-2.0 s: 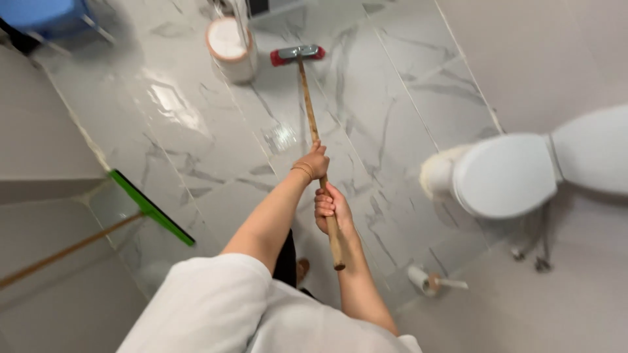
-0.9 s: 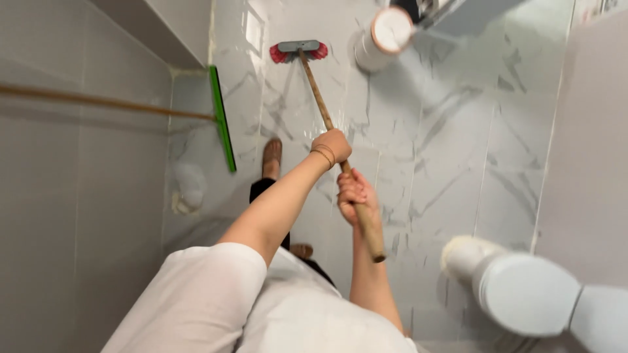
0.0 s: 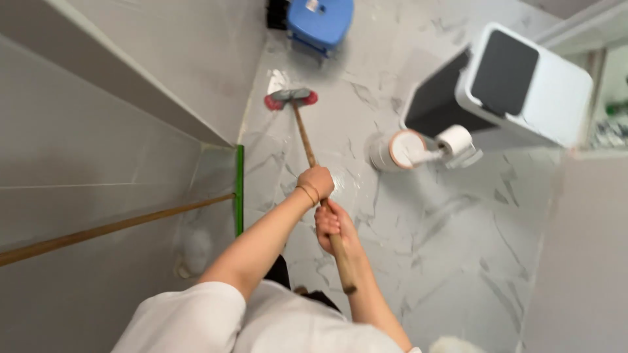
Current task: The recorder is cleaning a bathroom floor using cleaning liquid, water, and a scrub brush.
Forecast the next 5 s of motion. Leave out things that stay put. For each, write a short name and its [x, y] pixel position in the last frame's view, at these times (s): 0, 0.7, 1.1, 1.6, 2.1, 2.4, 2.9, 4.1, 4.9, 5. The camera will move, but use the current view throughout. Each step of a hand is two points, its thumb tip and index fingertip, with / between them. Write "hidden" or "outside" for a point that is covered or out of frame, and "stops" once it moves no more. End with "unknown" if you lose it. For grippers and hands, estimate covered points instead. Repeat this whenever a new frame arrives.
red and gray scrub broom with wooden handle: [309, 154] [296, 201] [366, 334] outside outside outside outside outside outside outside
left hand: [328, 184]/[326, 183] [306, 231]/[298, 206] [379, 330]/[371, 316] outside/[413, 344] [431, 345]/[425, 318] outside outside outside outside outside
right hand: [329, 200]/[330, 211] [314, 259]/[312, 275] outside outside outside outside outside outside outside outside

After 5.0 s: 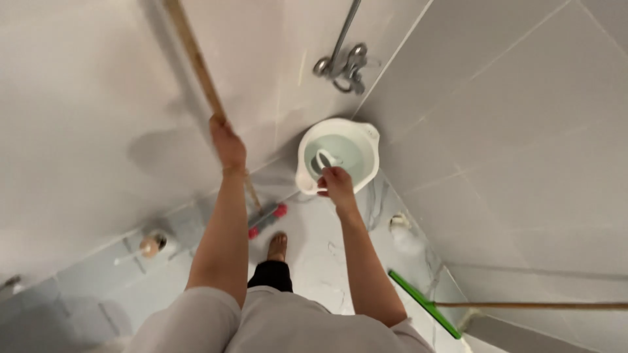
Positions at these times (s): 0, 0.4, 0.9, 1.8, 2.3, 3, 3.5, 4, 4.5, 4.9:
red and gray scrub broom with wooden handle: [234, 149] [238, 122] [296, 269] stops
white and gray water dipper: [325, 160] [325, 160] [325, 160] [310, 160] [303, 164] [306, 223] [261, 341] outside outside outside
left hand: [224, 122]/[222, 113] [257, 142]/[232, 143] [329, 173]/[315, 169] [310, 160]/[301, 154] [302, 179]/[287, 176] [303, 245]/[289, 246] outside/[270, 352] outside outside outside
right hand: [323, 167]/[320, 170] [361, 99]/[359, 99] [355, 109]/[348, 112] [320, 159]/[320, 164] [319, 170]/[325, 172] [323, 221]/[334, 217] [280, 328]/[289, 321] outside outside outside

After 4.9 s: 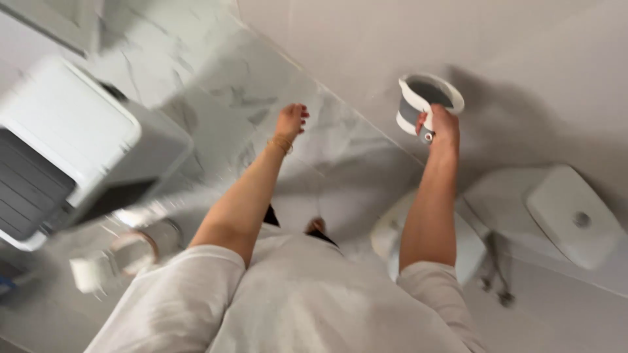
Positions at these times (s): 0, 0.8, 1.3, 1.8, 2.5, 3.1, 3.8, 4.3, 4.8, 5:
white and gray water dipper: [429, 101] [393, 11] outside [477, 81] [474, 213] outside outside outside outside outside
left hand: [298, 103]/[306, 107] [239, 10]/[252, 20] outside/[252, 7] [300, 28]/[308, 38] [354, 136]/[354, 145] outside outside outside outside outside
right hand: [434, 102]/[427, 108] [389, 5]/[384, 7] outside [454, 75]/[450, 78] [418, 208]/[416, 218] outside outside outside outside outside

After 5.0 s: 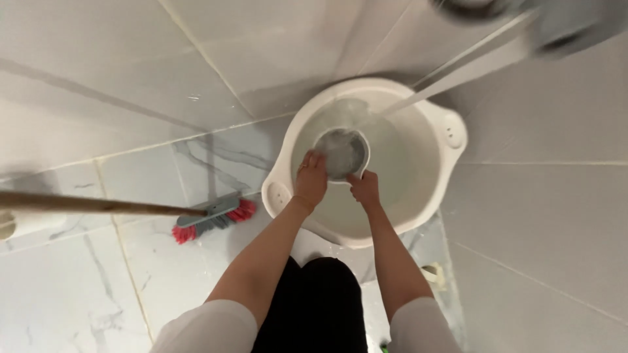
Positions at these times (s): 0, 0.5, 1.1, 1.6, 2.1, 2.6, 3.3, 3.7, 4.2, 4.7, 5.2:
white and gray water dipper: [341, 154] [324, 199] [121, 332] outside outside outside outside outside outside [109, 351] [292, 242]
left hand: [321, 172]/[321, 155] [271, 281]/[253, 264] outside outside unknown
right hand: [347, 174]/[350, 183] [342, 290]/[373, 303] outside outside unknown

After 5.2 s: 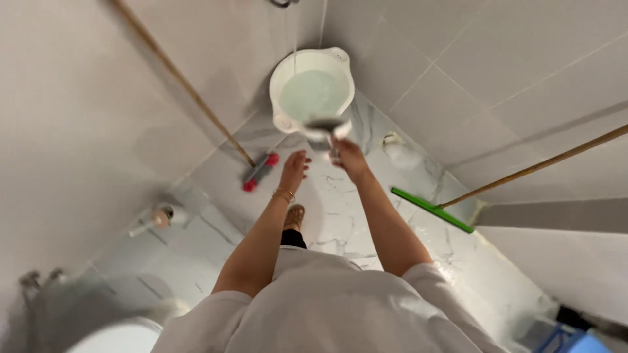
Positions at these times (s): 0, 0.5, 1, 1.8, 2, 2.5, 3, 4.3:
green floor squeegee with wooden handle: [515, 176] [515, 176] [519, 149] [431, 323] [386, 339] outside outside outside
white and gray water dipper: [325, 132] [300, 82] [300, 82] hidden hidden hidden hidden hidden
left hand: [304, 157]/[308, 157] [414, 124]/[413, 127] [596, 125]/[589, 109] [565, 316]/[574, 319] outside outside outside outside
right hand: [331, 145]/[330, 147] [439, 149]/[434, 151] [553, 148]/[547, 152] [510, 304]/[507, 318] [475, 334]/outside outside outside outside

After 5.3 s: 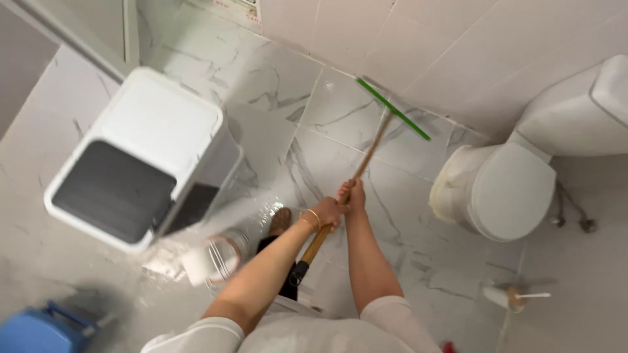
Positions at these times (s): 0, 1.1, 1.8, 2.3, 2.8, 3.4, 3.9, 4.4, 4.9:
green floor squeegee with wooden handle: [357, 176] [270, 108] [295, 197] [342, 324] [366, 260] [409, 175] [414, 188] [388, 294] outside
left hand: [349, 210]/[342, 219] [248, 138]/[249, 145] [304, 234]/[306, 248] [382, 352]/outside [384, 275]/[381, 280] [402, 190]/[405, 210] [403, 226]/[412, 245] [386, 345]/outside outside
right hand: [359, 176]/[351, 182] [270, 118]/[265, 126] [297, 204]/[298, 210] [341, 329]/[347, 338] [370, 268]/[358, 278] [399, 188]/[392, 193] [406, 210]/[409, 197] [380, 327]/[375, 316] outside

